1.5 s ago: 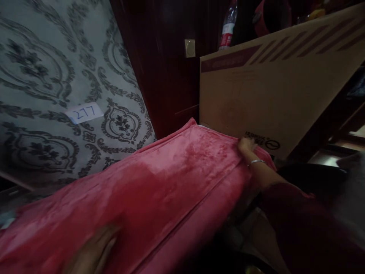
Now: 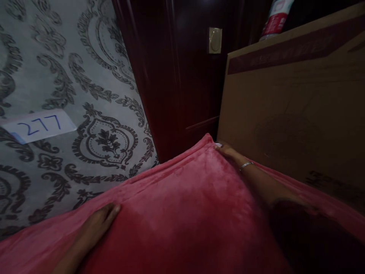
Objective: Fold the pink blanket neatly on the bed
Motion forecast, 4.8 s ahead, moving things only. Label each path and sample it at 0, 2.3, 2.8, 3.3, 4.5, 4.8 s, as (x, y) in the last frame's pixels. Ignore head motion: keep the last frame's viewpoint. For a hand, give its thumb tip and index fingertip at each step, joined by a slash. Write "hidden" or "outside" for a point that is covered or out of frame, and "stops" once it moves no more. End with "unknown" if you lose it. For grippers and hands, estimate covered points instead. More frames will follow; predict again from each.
pink fleece blanket: (165, 221) outside (160, 252) (170, 227) (160, 272) outside
left hand: (119, 206)/(118, 211) outside outside/(164, 254) (134, 199)/(135, 208) (136, 199)/(135, 204) (106, 235)/(107, 229)

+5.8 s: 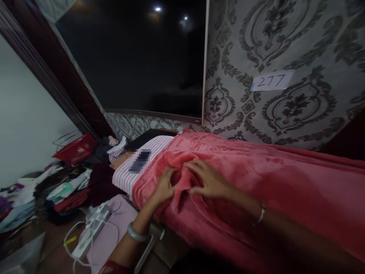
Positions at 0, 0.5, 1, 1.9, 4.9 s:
pink fleece blanket: (257, 202) (256, 205) (274, 215) (268, 213) (245, 201)
left hand: (181, 181)/(181, 172) (182, 197)/(175, 173) (172, 155)/(176, 152) unknown
right hand: (193, 187)/(186, 166) (218, 162)/(211, 158) (263, 122)/(258, 122) (249, 159)/(248, 163) (185, 170)/(180, 170)

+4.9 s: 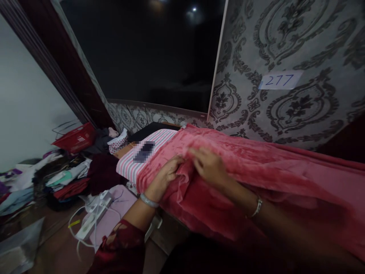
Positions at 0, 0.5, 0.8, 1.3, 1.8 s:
pink fleece blanket: (251, 186) (256, 184) (249, 180) (232, 188) (216, 171)
right hand: (194, 158)/(188, 159) (192, 175)/(188, 175) (238, 148)/(232, 147) (201, 152)/(204, 155) (201, 101)/(204, 101)

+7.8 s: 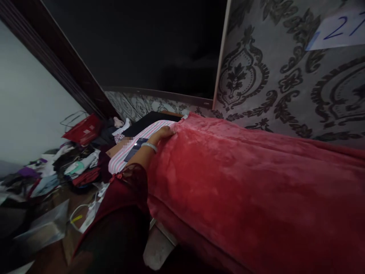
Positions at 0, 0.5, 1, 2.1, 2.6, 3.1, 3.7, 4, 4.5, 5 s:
pink fleece blanket: (251, 186) (248, 193) (258, 211) (291, 229) (269, 204) (237, 202) (217, 183) (209, 178) (199, 175) (197, 173)
left hand: (174, 132)/(170, 130) (152, 163)/(150, 158) (141, 169)/(140, 170) (145, 167)/(142, 166) (140, 174)/(136, 175) (132, 178)/(130, 181) (131, 185)/(131, 184) (131, 183)/(134, 182) (132, 184)/(135, 183) unknown

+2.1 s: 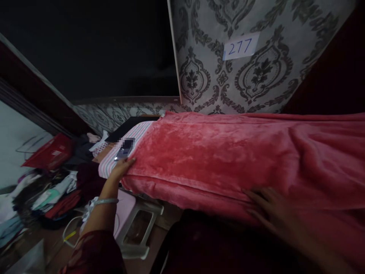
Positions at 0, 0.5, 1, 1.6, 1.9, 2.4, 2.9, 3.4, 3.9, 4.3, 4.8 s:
pink fleece blanket: (234, 160) (226, 155) (204, 156) (191, 150) (186, 149) (181, 154) (180, 156) (203, 149) (264, 168) (268, 167) (258, 166)
left hand: (136, 158)/(134, 159) (134, 163)/(130, 166) (127, 168)/(125, 172) (128, 173)/(126, 175) (128, 170)/(129, 172) (128, 173)/(129, 176) unknown

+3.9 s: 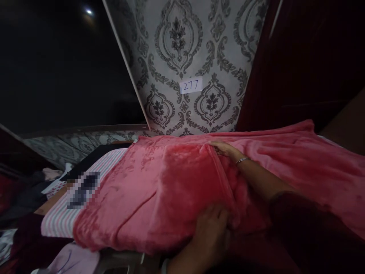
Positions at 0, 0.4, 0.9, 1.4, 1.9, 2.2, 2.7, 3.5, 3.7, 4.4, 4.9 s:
pink fleece blanket: (228, 190) (232, 187) (224, 187) (204, 177) (170, 185) (174, 190) (175, 186) (174, 178) (181, 181) (185, 184) (207, 175)
left hand: (221, 229)/(230, 222) (237, 224)/(243, 220) (159, 199)/(154, 191) (175, 210)/(168, 186) (87, 185)/(83, 174) (131, 197)/(132, 184) (141, 201)/(146, 190) (198, 222)/(210, 212) (204, 217)/(221, 209) (227, 227)/(239, 219) (255, 149)/(255, 150)
right hand: (206, 145)/(206, 145) (214, 141)/(210, 135) (200, 150)/(195, 140) (198, 150)/(202, 150) (156, 148)/(154, 143) (167, 157)/(164, 150) unknown

